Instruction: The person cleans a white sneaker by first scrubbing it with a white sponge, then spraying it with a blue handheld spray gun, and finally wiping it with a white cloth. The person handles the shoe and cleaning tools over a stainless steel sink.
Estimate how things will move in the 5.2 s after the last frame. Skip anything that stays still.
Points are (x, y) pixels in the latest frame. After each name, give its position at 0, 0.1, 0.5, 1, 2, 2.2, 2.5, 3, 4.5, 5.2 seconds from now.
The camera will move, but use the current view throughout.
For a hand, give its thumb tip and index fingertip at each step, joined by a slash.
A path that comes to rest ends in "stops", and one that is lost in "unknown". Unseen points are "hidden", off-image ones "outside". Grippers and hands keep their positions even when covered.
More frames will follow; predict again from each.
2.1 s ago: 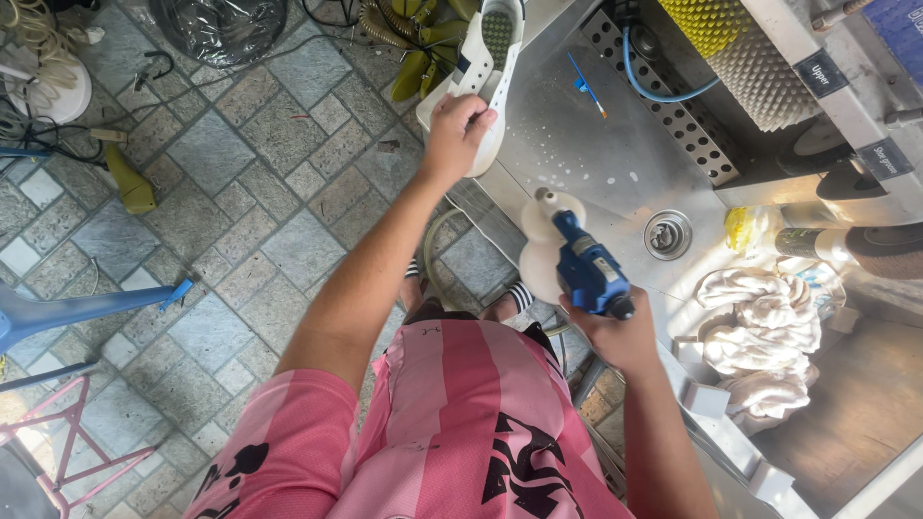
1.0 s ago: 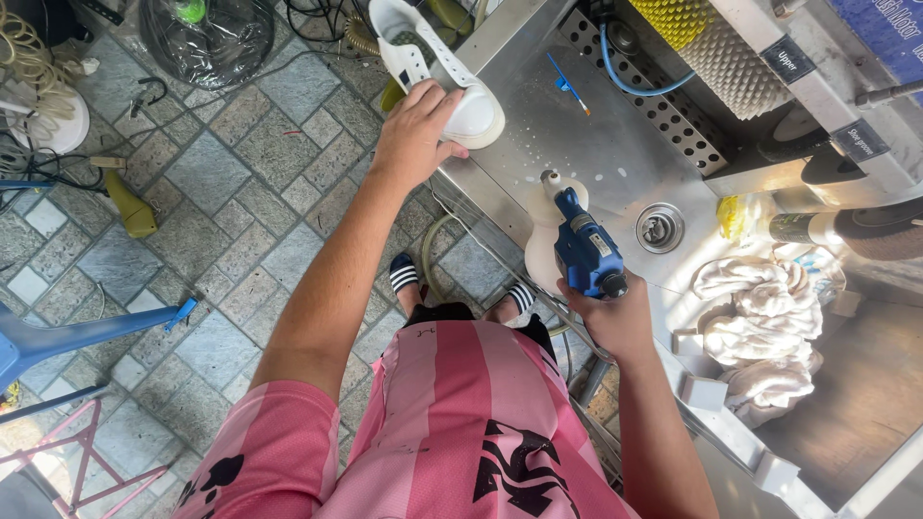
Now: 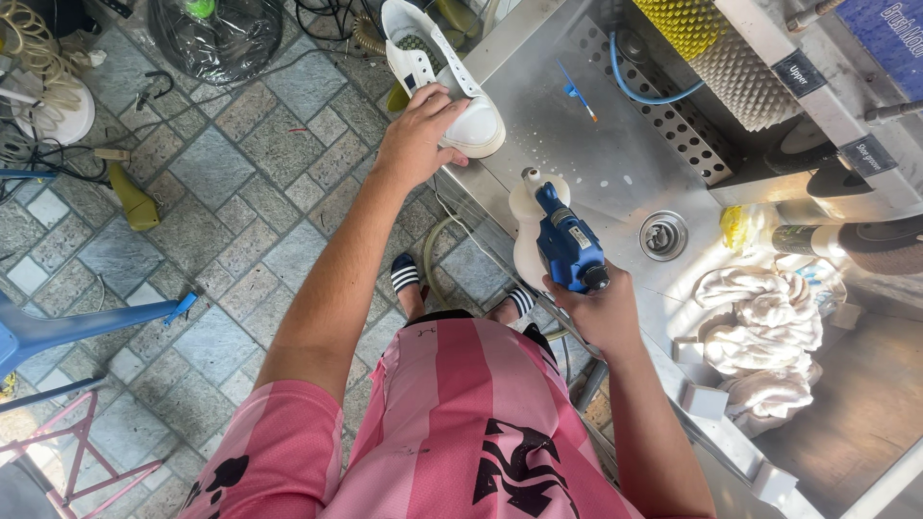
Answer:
white sneaker: (444, 82) (444, 82) (443, 81) (441, 80) (442, 80) (442, 81) (442, 81) (433, 111) (442, 115) (442, 117)
blue spray gun with white bottle: (561, 236) (561, 236) (559, 234) (554, 236) (546, 239) (551, 237) (558, 234) (583, 239) stops
left hand: (468, 166)/(467, 100) (468, 166)/(466, 100) (467, 166)/(465, 100) (466, 165)/(464, 99) (468, 162)/(464, 97) (468, 164)/(464, 98) (468, 166)/(466, 100) (497, 167)/(476, 108) (469, 138)/(467, 125) (471, 140)/(468, 128)
right hand: (548, 283)/(562, 277) (547, 283)/(561, 277) (545, 281)/(559, 276) (542, 283)/(557, 279) (537, 285)/(551, 273) (539, 283)/(552, 282) (541, 279)/(554, 282) (564, 284)/(575, 286) stops

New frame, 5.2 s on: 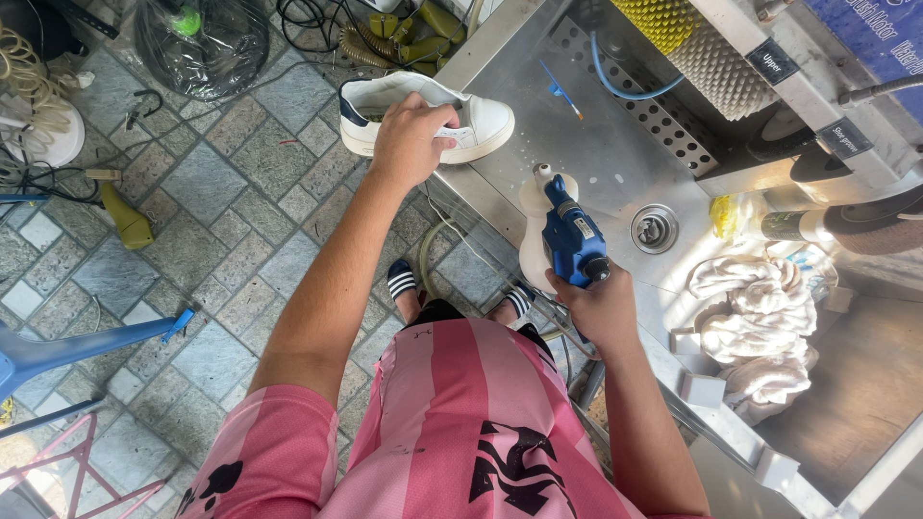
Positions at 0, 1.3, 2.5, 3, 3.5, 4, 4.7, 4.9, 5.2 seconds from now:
white sneaker: (427, 120) (428, 120) (418, 135) (301, 213) (297, 229) (525, 135) (572, 136) (583, 164) (618, 218)
blue spray gun with white bottle: (567, 232) (548, 240) (598, 279) (462, 211) outside outside hidden hidden hidden
left hand: (456, 142)/(453, 130) (458, 140)/(454, 128) (396, 158)/(385, 150) (261, 209)/(273, 213) (294, 233)/(276, 219) (508, 127)/(502, 118) (558, 121)/(550, 112) (578, 162)/(567, 144) (613, 225)/(611, 201)
right hand: (550, 275)/(567, 275) (541, 285)/(561, 272) (573, 313)/(579, 307) (444, 244)/(443, 237) (444, 14)/(458, 5) outside outside outside (843, 420)/(869, 417)

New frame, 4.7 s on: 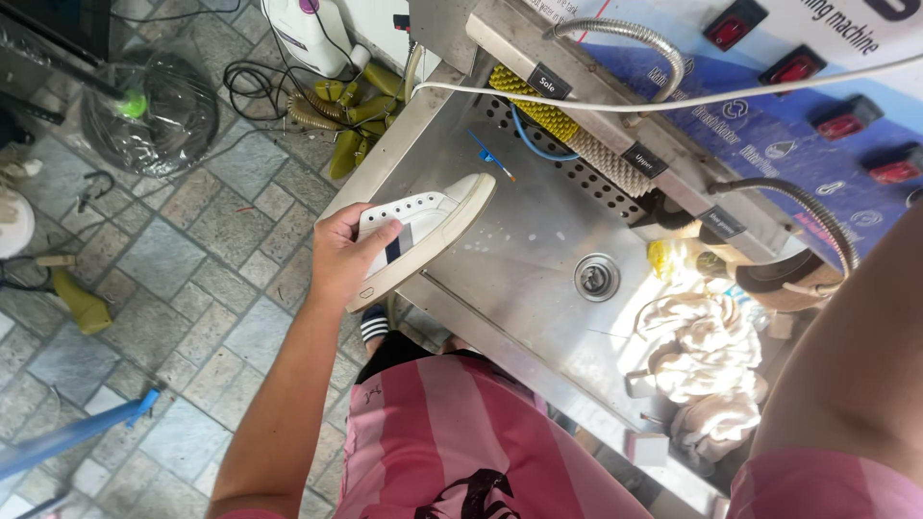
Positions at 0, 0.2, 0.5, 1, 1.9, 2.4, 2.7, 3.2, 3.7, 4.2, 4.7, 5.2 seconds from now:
white sneaker: (415, 235) (433, 257) (478, 301) (482, 318) (473, 293) (478, 290) (448, 292) (431, 283) (442, 291) (479, 330) (603, 436) (666, 494)
white sponge block: (648, 450) (648, 450) (648, 450) (662, 447) outside (685, 488) (594, 354) (495, 290) (500, 304) (617, 466) outside hidden
left hand: (397, 225)/(392, 216) (425, 258)/(416, 240) (474, 309)/(469, 286) (478, 359)/(469, 342) (470, 288)/(464, 267) (480, 303)/(487, 282) (476, 274)/(474, 282) (475, 274)/(465, 271) (482, 269)/(477, 281) (508, 307)/(508, 317) (627, 402)/(627, 423) (690, 474)/(688, 477)
right hand: (893, 72)/(885, 70) (862, 328)/(861, 316) (721, 470)/(746, 463) (653, 458)/(683, 453) outside (688, 492)/(719, 495) (593, 370)/(615, 351) (486, 323)/(488, 306) (494, 324)/(510, 307) (679, 498)/(649, 471) outside outside

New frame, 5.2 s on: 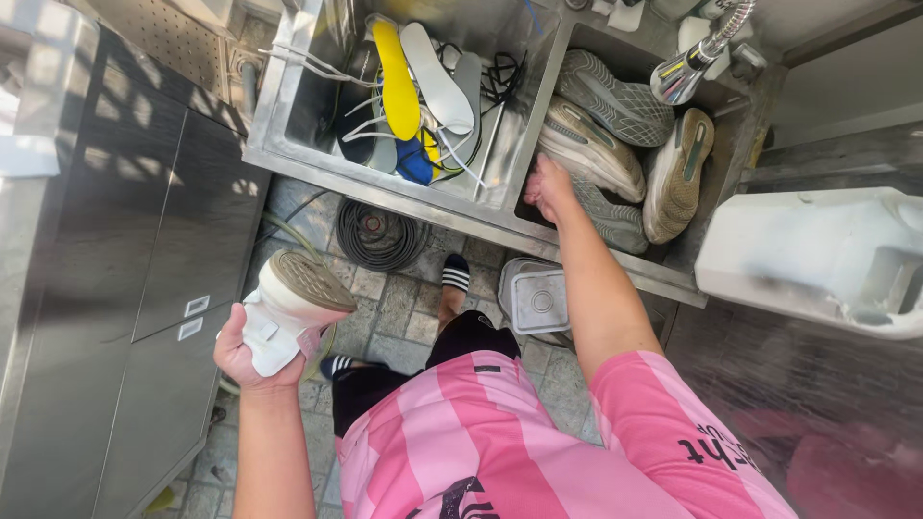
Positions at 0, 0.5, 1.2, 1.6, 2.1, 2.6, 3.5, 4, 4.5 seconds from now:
white sneaker: (293, 310) (264, 324) (270, 263) (281, 189) (353, 110) (438, 102) (487, 34) (494, 19) (461, 19)
white sponge block: hidden hidden (536, 144) (587, 137) (638, 146) (647, 164) (518, 25) (542, 4) (488, 7)
left hand: (233, 311)/(277, 276) (208, 331)/(246, 285) (216, 265)/(252, 228) (225, 191)/(258, 159) (328, 98)/(336, 85) (444, 88)/(451, 88) outside/(504, 21) outside/(506, 1) outside
right hand: (542, 155)/(539, 171) (507, 159)/(488, 164) (526, 154)/(532, 139) (574, 145)/(573, 138) (650, 141)/(639, 134) (661, 157)/(655, 148) (507, 34)/(522, 9) (521, 10)/outside (489, 25)/outside

